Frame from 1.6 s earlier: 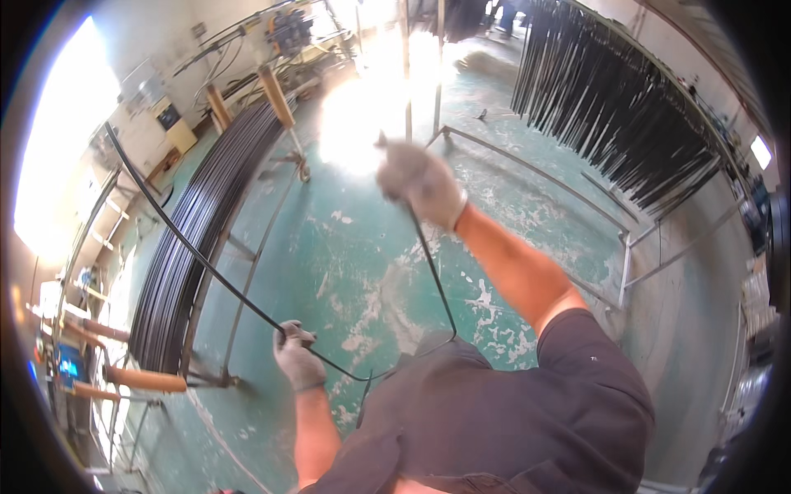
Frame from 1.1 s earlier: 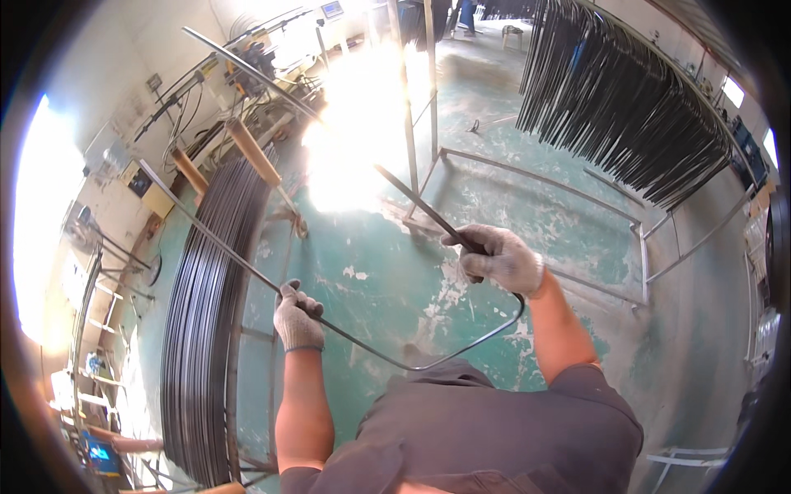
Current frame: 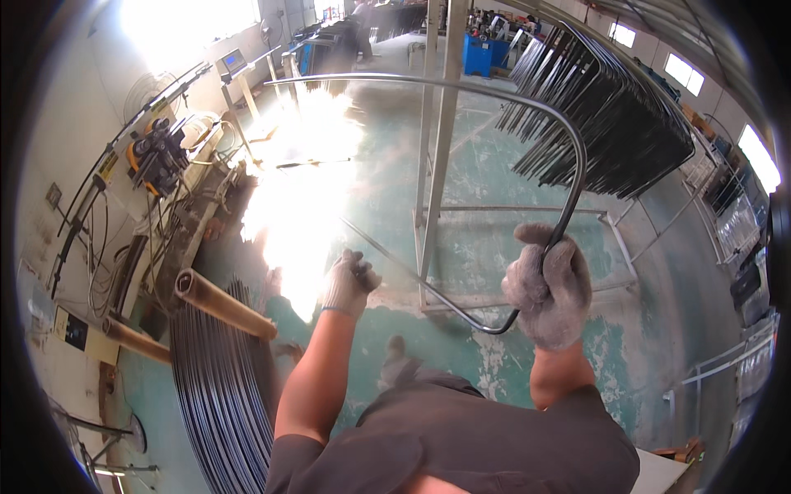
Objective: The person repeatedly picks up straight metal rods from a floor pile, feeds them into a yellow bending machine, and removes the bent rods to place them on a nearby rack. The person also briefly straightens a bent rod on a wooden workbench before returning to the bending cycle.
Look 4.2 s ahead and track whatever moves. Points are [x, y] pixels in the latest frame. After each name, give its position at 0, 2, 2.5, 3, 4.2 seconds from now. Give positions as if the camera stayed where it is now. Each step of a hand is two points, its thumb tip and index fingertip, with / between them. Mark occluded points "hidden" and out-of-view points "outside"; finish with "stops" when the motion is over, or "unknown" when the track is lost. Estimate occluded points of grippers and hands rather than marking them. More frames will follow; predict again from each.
left hand: [357, 267]/[362, 270] [330, 204]/[327, 207] [354, 204]/[360, 206] [306, 219]/[309, 221] [299, 256]/[303, 259]

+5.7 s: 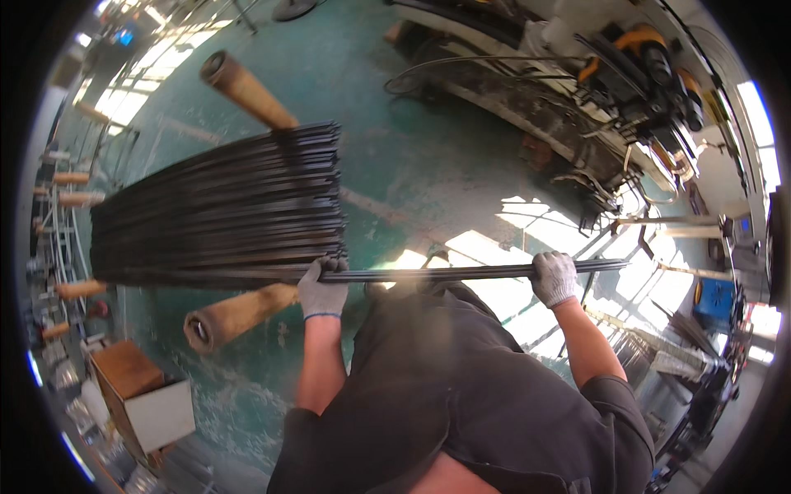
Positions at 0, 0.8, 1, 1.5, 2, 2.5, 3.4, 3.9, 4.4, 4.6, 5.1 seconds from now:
bundle of dark metal rods: [358, 275] [562, 127] [583, 94] [614, 73] [623, 84] [640, 87] [643, 86] [638, 61] [590, 11] outside outside
left hand: [314, 260]/[320, 260] [463, 41]/[470, 33] outside outside outside/[516, 4] outside outside/[524, 3] outside/[540, 3] outside outside outside
right hand: [535, 271]/[541, 268] [610, 183]/[610, 177] [641, 175]/[642, 168] [663, 132]/[659, 128] [654, 113]/[650, 111] [656, 106]/[651, 108] [641, 150]/[632, 146] [610, 131]/[606, 130] [553, 186]/[550, 187] [533, 186]/[536, 191] [544, 166]/[544, 170]

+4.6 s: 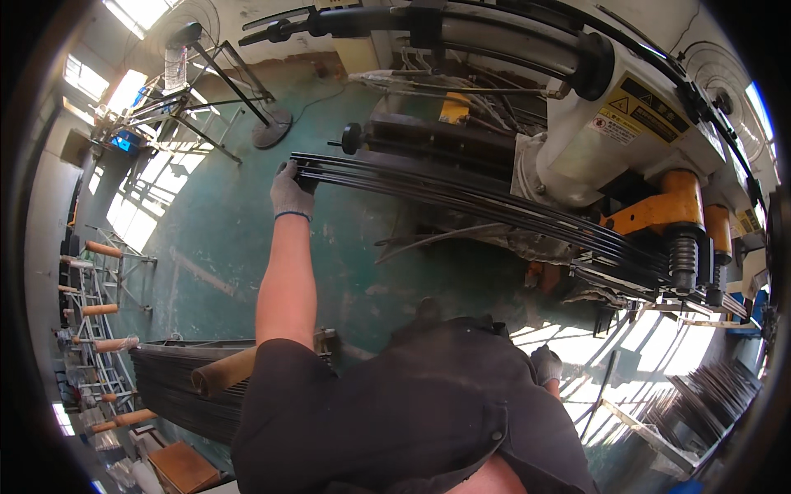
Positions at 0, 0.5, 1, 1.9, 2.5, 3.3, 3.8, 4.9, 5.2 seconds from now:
bundle of dark metal rods: [587, 237] [572, 226] [586, 235] [674, 270] [674, 270] [674, 270] [674, 270] [671, 302] [669, 298]
left hand: [293, 162]/[295, 157] [301, 158]/[302, 149] [294, 162]/[302, 154] [463, 281]/[467, 277] [485, 273]/[482, 277] [469, 291]/[465, 294] [516, 244]/[512, 236] unknown
right hand: [533, 354]/[537, 358] [545, 336]/[545, 338] [544, 343]/[541, 348] [579, 325]/[579, 332] [571, 353]/[566, 359] [572, 355]/[568, 358] [615, 326]/[610, 324] [694, 257]/[693, 248] [689, 250]/[685, 241]

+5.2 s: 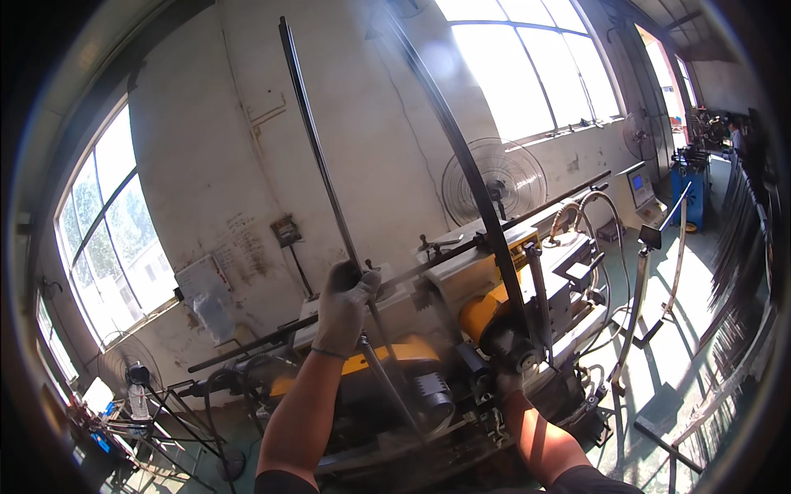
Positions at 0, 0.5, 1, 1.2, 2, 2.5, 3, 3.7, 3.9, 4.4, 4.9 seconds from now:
bundle of dark metal rods: [476, 414] [475, 415] [477, 412] [472, 408] [472, 408] [483, 404] [497, 408] outside outside hidden hidden
left hand: [374, 273]/[368, 269] [372, 274]/[370, 273] [366, 265]/[363, 268] [352, 267]/[347, 267] [347, 281]/[338, 279] [336, 296]/[338, 287] [331, 325]/[328, 327] unknown
right hand: [494, 356]/[491, 354] [492, 358]/[490, 357] [490, 366]/[485, 364] [479, 374]/[480, 369] [491, 371]/[485, 371] [484, 386]/[484, 373] [506, 390]/[505, 382] [489, 472]/[488, 474] outside unknown

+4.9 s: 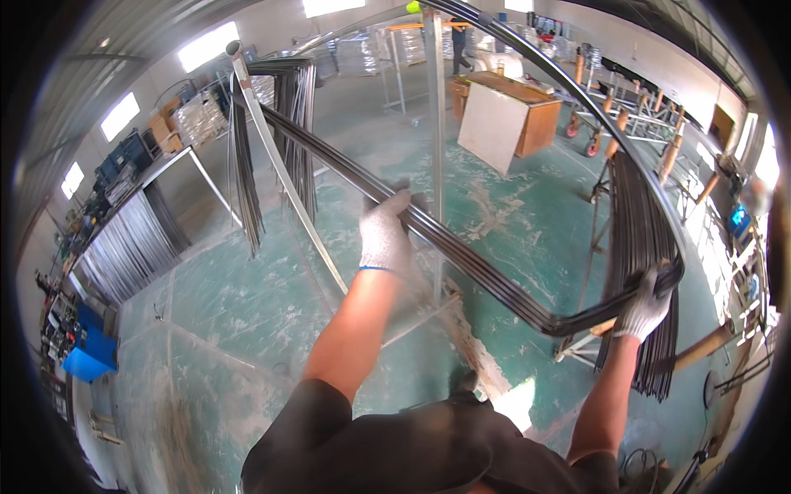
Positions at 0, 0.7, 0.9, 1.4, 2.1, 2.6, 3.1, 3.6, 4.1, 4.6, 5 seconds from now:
bundle of dark metal rods: [606, 309] [368, 101] [314, 109] hidden hidden hidden hidden hidden hidden hidden hidden
bundle of dark metal rods: hidden hidden hidden hidden [622, 294] [620, 297] [622, 290] [647, 324] [637, 376] [642, 493] hidden
left hand: [405, 197]/[393, 183] [341, 139]/[349, 126] [362, 148]/[377, 139] [449, 255]/[452, 257] [603, 296]/[599, 296] [616, 298]/[612, 300] [611, 295]/[607, 298] [629, 331]/[624, 339] [643, 353]/[644, 355] [707, 423]/[705, 427] unknown
right hand: [654, 264]/[653, 266] [362, 64]/[363, 59] [327, 110]/[323, 104] [506, 249]/[512, 233] [600, 352]/[617, 355] [602, 353]/[600, 358] [615, 348]/[611, 351] [602, 451]/[598, 464] outside outside unknown

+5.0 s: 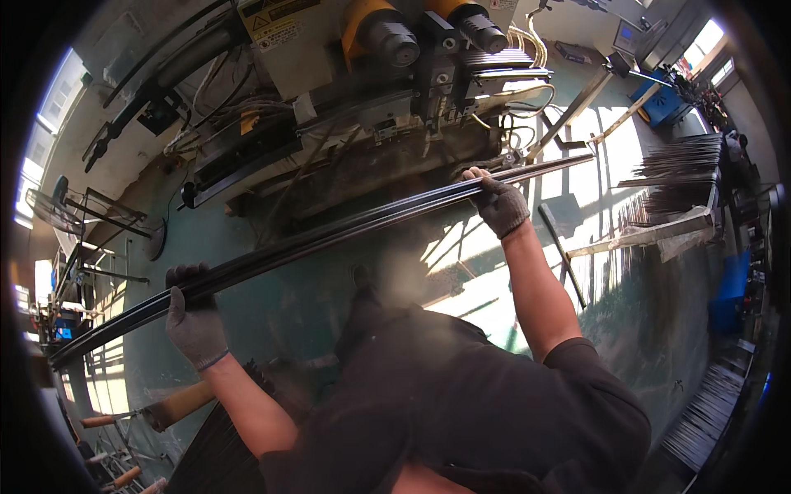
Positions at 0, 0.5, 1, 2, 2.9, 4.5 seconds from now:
bundle of dark metal rods: [352, 227] [367, 94] [398, 76] [408, 118] [346, 113] [414, 116]
left hand: [173, 288]/[176, 270] [194, 168]/[207, 162] [258, 122]/[271, 119] [218, 153]/[227, 144] [155, 200]/[167, 188] [232, 268]/[229, 255]
right hand: [485, 178]/[480, 168] [470, 77]/[459, 78] [458, 82]/[457, 82] [489, 153]/[482, 155] [423, 204]/[424, 208] [392, 211]/[405, 217]

